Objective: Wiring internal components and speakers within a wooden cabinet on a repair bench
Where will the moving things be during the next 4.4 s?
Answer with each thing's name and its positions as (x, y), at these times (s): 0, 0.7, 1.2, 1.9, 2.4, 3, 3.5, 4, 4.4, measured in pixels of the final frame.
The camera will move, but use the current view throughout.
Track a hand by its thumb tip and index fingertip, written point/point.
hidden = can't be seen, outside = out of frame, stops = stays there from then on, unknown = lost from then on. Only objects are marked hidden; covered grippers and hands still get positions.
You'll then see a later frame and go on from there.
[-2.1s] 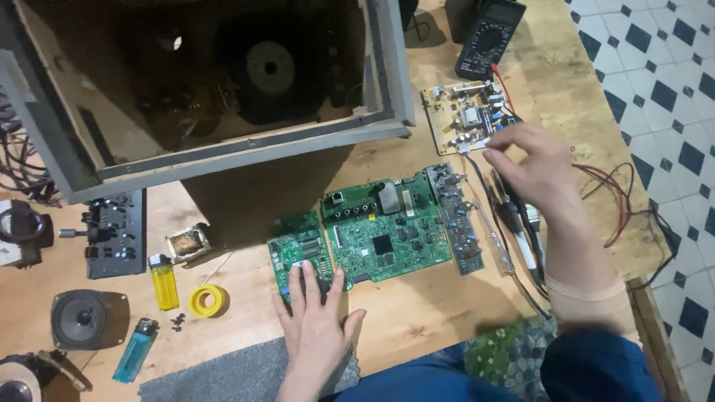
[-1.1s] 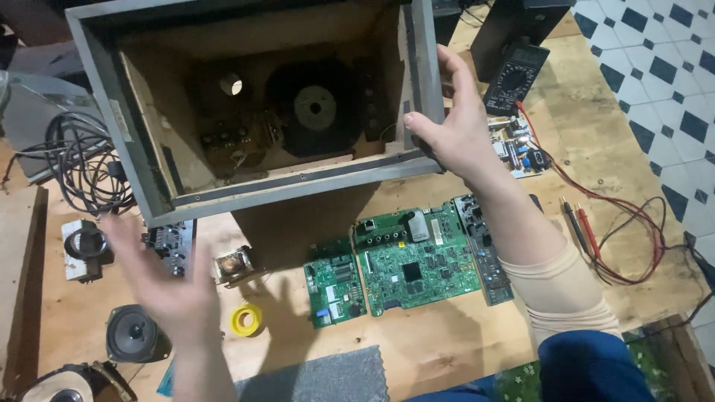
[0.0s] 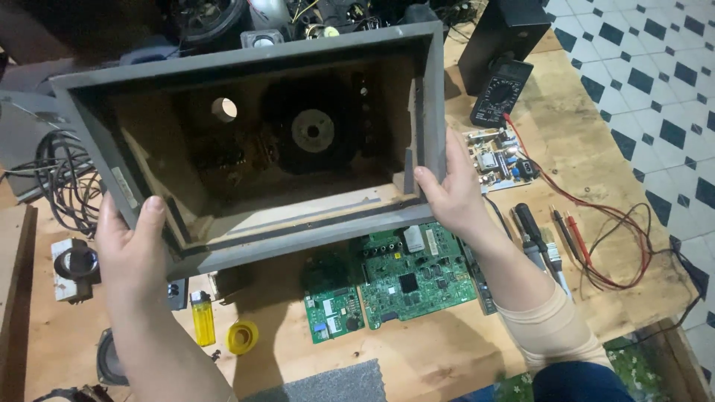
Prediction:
gray wooden speaker cabinet: (266, 151) (274, 153) (274, 156) stops
left hand: (154, 206)/(140, 179) (174, 242)/(164, 223) (181, 241)/(166, 222) (177, 239)/(168, 227) stops
right hand: (423, 172)/(431, 118) (426, 181)/(437, 133) (426, 184)/(430, 143) (424, 187)/(434, 145) stops

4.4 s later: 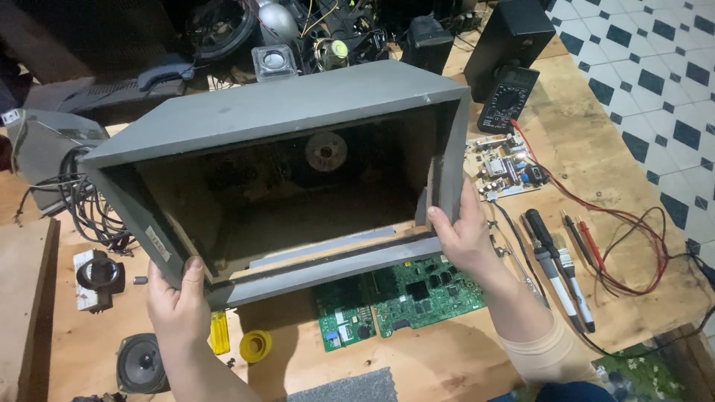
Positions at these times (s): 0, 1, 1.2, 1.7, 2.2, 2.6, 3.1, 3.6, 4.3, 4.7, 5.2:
gray wooden speaker cabinet: (290, 183) (297, 182) (305, 176) (303, 157) (298, 156) (305, 162) (309, 155) (309, 162) stops
black cable: (89, 203) (89, 203) (89, 203) (89, 203) (89, 203) (85, 199) (71, 220) (64, 204) (74, 200) outside outside
left hand: (194, 267)/(186, 253) (202, 271)/(172, 244) (202, 277)/(170, 248) (105, 353)/(42, 334) (60, 251)/(41, 238) (104, 223)/(100, 231) outside (18, 225)/outside (89, 239)/(93, 239) outside outside
right hand: (437, 212)/(444, 172) (437, 209)/(442, 167) (438, 203)/(445, 156) (439, 188)/(441, 134) (437, 186)/(440, 132) (437, 193)/(441, 141) (438, 189)/(440, 136) (436, 194)/(442, 144) (437, 193)/(442, 143) (437, 194)/(446, 141) (439, 197)/(449, 146)

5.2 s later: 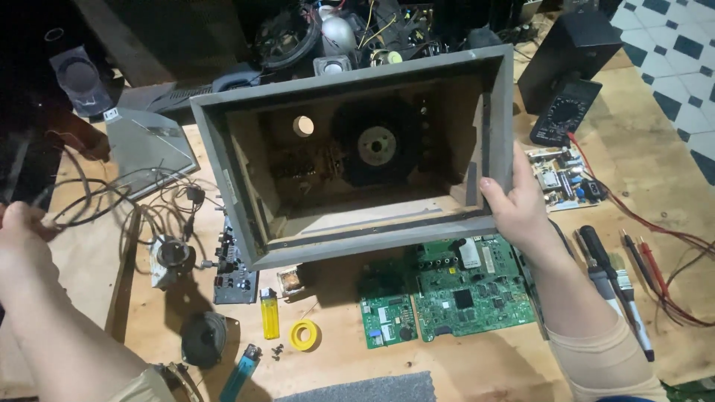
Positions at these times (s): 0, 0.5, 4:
gray wooden speaker cabinet: (363, 154) (363, 148) (360, 130)
black cable: (84, 199) (94, 206) (230, 342)
left hand: (24, 213)/(26, 210) (29, 224)/(17, 218) (274, 375)/(236, 348)
right hand: (490, 185)/(502, 137) (492, 177)/(498, 126) (297, 351)/(289, 343)

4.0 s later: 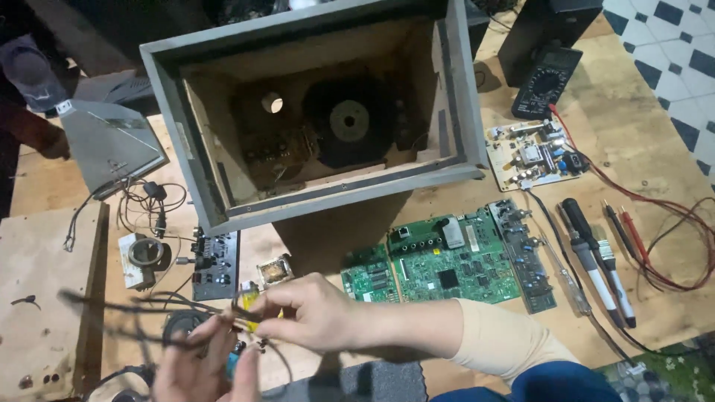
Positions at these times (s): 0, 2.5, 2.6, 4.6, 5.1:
black cable: (179, 318) (340, 107) (364, 58) hidden hidden
left hand: (245, 359)/(203, 334) (316, 152)/(305, 151) (383, 115)/(363, 84) unknown
right hand: (263, 331)/(255, 323) outside (642, 187)/(650, 148) unknown

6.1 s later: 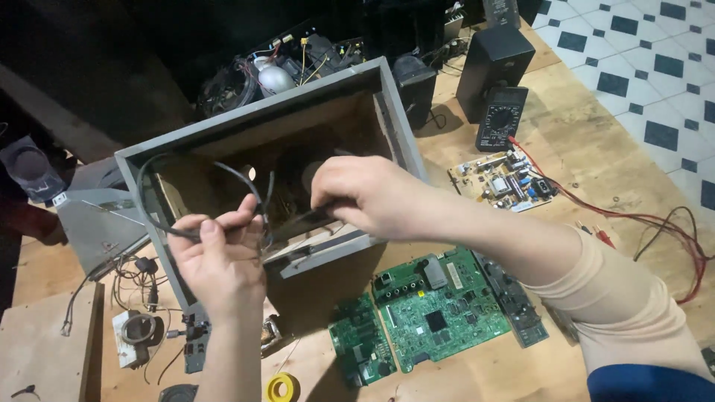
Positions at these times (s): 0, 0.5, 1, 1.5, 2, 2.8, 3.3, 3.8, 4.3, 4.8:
gray wooden speaker cabinet: (279, 184) (279, 184) (279, 184) (279, 184) (279, 184) (279, 184) (279, 184) (279, 184) (289, 187) (303, 221)
black cable: (218, 201) (235, 175) (230, 200) (287, 144) (293, 152) (308, 220) (297, 222) (238, 159) (314, 140) (357, 161)
left hand: (201, 224)/(196, 221) (236, 202)/(229, 195) (228, 217)/(220, 199) (236, 251)/(230, 208) (261, 253)/(260, 211) (195, 256)/(166, 210) (227, 219)/(234, 201) (178, 201)/(73, 186) (187, 237)/(160, 228) (204, 272)/(180, 259)
right hand: (334, 213)/(322, 208) (320, 205)/(283, 175) (299, 210)/(276, 197) outside (427, 22)/(408, 1) (278, 205)/(274, 202) (265, 181)/(254, 181) (255, 156)/(252, 151) (341, 150)/(348, 149) (393, 198)/(399, 193)

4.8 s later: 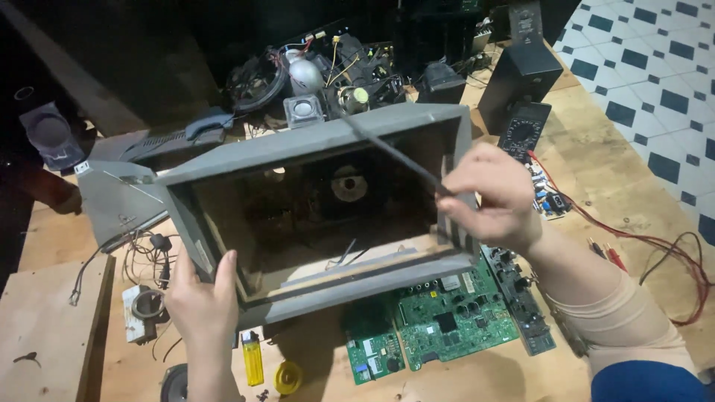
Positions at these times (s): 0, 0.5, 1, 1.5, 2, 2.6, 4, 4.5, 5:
black cable: (402, 162) (360, 257) (379, 243) (396, 222) (354, 250) (351, 252) (351, 247) (351, 242) (349, 241)
left hand: (228, 258)/(206, 243) (229, 262)/(201, 240) (229, 262)/(184, 238) (229, 265)/(179, 238) (229, 265)/(181, 239) (229, 255)/(186, 232) (228, 252)/(186, 228) (227, 248)/(186, 223) (227, 248)/(189, 220)
right hand: (436, 202)/(441, 198) (404, 283)/(407, 283) (394, 261)/(397, 261) (406, 241)/(405, 227) (429, 202)/(426, 168) (398, 167)/(406, 167) (392, 150)/(397, 145) (388, 145)/(389, 141) (392, 134)/(390, 116)

